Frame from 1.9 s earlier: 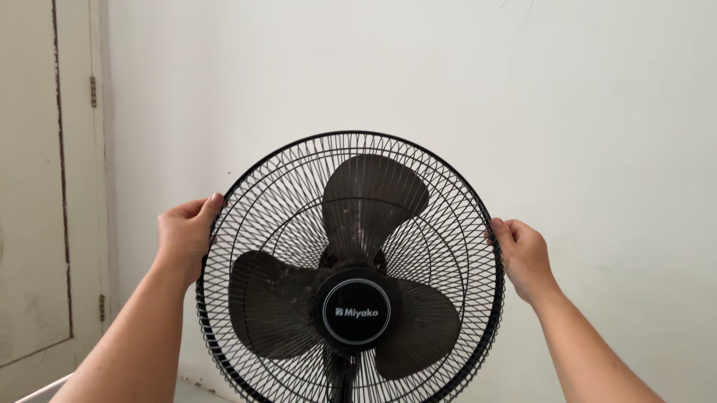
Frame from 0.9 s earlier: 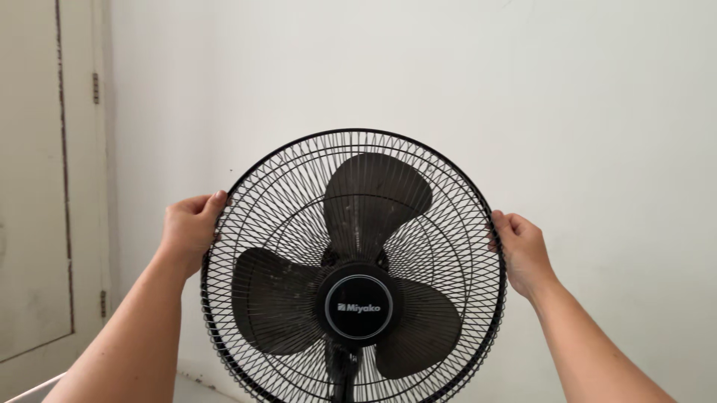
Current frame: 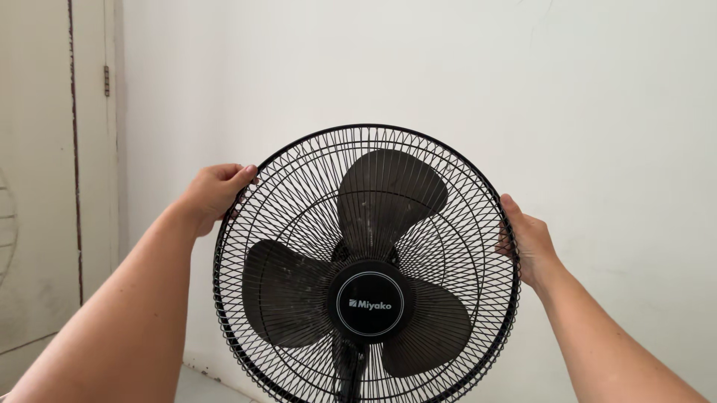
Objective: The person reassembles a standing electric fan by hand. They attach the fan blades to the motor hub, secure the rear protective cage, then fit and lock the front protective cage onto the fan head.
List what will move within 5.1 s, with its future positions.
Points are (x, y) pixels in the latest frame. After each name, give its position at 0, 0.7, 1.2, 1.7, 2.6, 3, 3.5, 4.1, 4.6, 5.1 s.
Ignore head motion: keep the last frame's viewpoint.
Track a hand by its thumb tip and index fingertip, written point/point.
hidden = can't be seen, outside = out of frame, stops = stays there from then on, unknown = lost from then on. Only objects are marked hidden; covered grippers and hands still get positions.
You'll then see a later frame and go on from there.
left hand: (254, 167)/(259, 186) (276, 147)/(280, 164) (306, 133)/(309, 152) (336, 125)/(331, 131) (383, 122)/(372, 143) (382, 121)/(371, 141) (383, 120)/(374, 139) (364, 119)/(361, 141) (234, 173)/(267, 205) (205, 201)/(243, 220)
right hand: (507, 197)/(505, 226) (504, 195)/(503, 225) (503, 196)/(501, 226) (504, 197)/(501, 226) (504, 196)/(498, 225) (492, 178)/(472, 192) (482, 160)/(456, 182) (421, 127)/(421, 162) (446, 134)/(427, 156) (491, 176)/(462, 193)

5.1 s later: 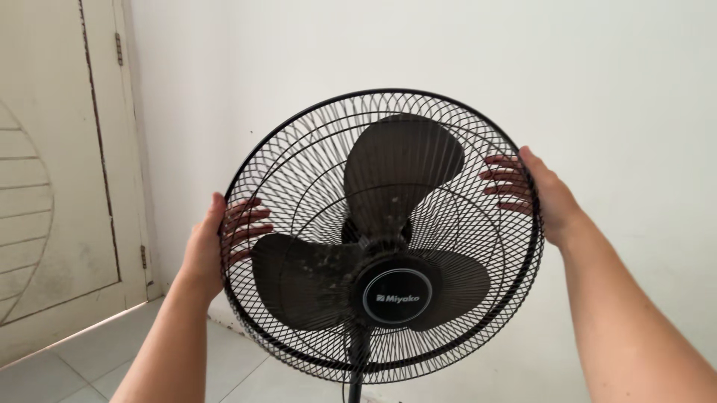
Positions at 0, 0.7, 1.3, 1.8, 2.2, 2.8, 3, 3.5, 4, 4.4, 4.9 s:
black wire front fan cage: (389, 252) (384, 251) (383, 251) (387, 247) (390, 241) (390, 239) (391, 238) (390, 240) (388, 237) (390, 240) (394, 241)
left hand: (217, 191)/(257, 203) (217, 215)/(256, 216) (213, 244)/(251, 238) (244, 319)/(287, 304) (250, 327)/(287, 311) (317, 356)/(333, 335) (310, 356)/(318, 341) (215, 247)/(245, 233) (218, 241)/(246, 232) (259, 136)/(277, 155) (379, 79)/(366, 96)
right hand: (524, 146)/(488, 162) (548, 209)/(491, 219) (547, 246)/(490, 244) (504, 314)/(454, 299) (498, 322)/(456, 302) (426, 354)/(403, 335) (441, 353)/(422, 339) (557, 206)/(492, 219) (557, 210)/(493, 221) (516, 128)/(484, 156) (464, 95)/(454, 137)

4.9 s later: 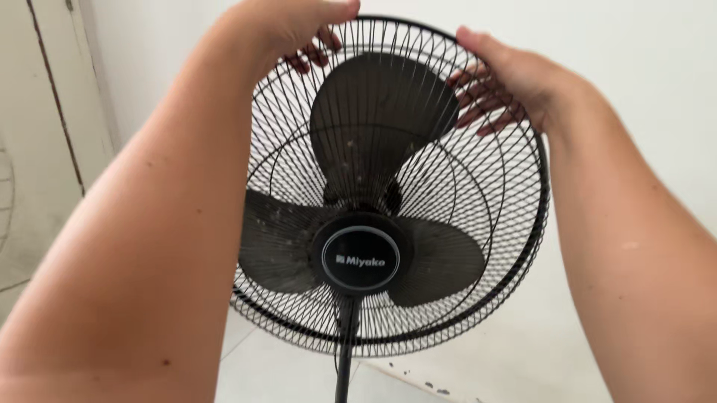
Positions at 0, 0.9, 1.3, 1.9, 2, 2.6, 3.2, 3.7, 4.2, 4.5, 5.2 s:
black wire front fan cage: (370, 208) (359, 215) (361, 219) (363, 215) (362, 220) stops
left hand: (353, 6)/(343, 33) (379, 18)/(347, 50) (366, 17)/(354, 47) (344, 11)/(340, 36) (340, 11)/(339, 35) (253, 39)/(279, 72) (200, 102)/(243, 131) (182, 152)/(235, 165) (181, 165)/(231, 173) (183, 180)/(236, 188) (182, 212)/(233, 213)
right hand: (459, 30)/(451, 90) (393, 12)/(411, 52) (407, 20)/(416, 58) (416, 12)/(415, 51) (416, 15)/(416, 53) (461, 31)/(452, 85) (511, 57)/(469, 116) (550, 115)/(491, 147) (564, 132)/(496, 158) (570, 166)/(494, 188) (562, 223)/(493, 223)

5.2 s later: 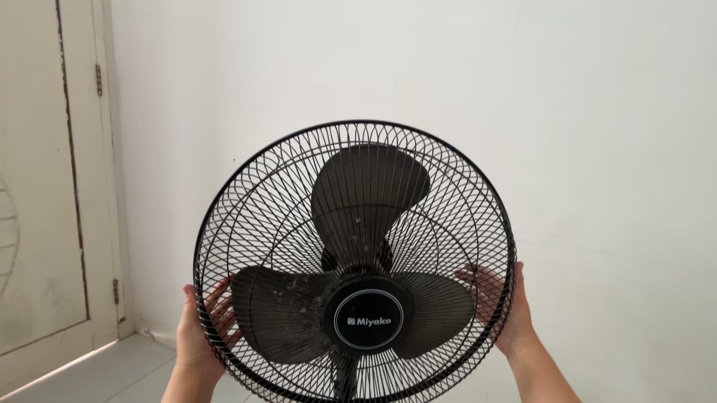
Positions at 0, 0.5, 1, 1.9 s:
left hand: (183, 286)/(229, 281) (216, 342)/(241, 334) unknown
right hand: (523, 262)/(468, 267) (503, 313)/(467, 309) outside unknown

